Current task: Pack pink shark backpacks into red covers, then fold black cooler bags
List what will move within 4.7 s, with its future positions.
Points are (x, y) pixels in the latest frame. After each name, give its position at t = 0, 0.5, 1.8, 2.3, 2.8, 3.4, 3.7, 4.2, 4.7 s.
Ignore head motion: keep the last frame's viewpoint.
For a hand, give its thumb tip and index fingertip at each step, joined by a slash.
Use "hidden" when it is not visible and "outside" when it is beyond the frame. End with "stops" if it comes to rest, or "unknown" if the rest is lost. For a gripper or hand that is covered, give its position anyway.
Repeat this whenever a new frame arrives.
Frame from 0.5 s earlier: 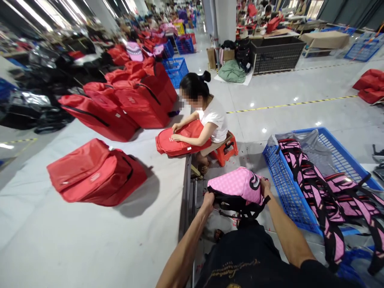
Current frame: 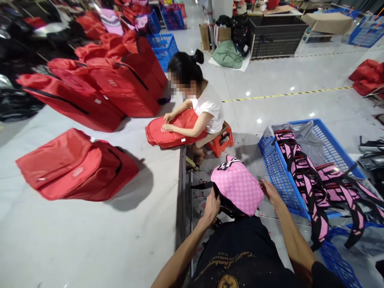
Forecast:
pink shark backpack with red lining: (236, 186) (231, 181) hidden hidden (348, 112) (341, 155) (343, 153) (344, 147) (345, 142)
left hand: (220, 193)/(219, 184) (222, 189)/(218, 175) unknown
right hand: (259, 175)/(256, 178) (245, 181)/(248, 186) unknown

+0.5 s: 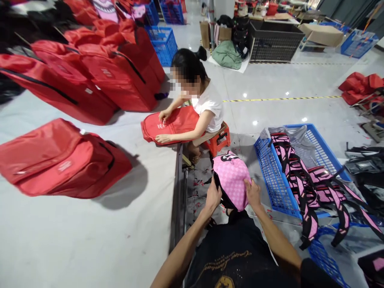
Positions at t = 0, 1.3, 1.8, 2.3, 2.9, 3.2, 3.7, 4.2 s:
pink shark backpack with red lining: (231, 181) hidden hidden (343, 119) (333, 159) (335, 157) (336, 152) (337, 146)

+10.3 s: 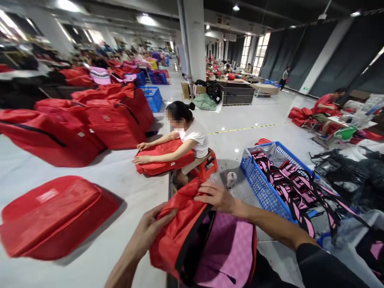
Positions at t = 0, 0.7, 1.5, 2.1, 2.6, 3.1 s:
pink shark backpack with red lining: (203, 236) (240, 191) (237, 180) (237, 183) (227, 190) (234, 191)
left hand: (180, 210)/(180, 207) (229, 184)/(229, 173) (224, 164)/(224, 174) (223, 167)/(219, 176) unknown
right hand: (199, 211)/(193, 199) (247, 175)/(247, 179) (229, 159)/(238, 164) (244, 164)/(246, 174) (229, 166)/(234, 173) (246, 189)/(249, 176)

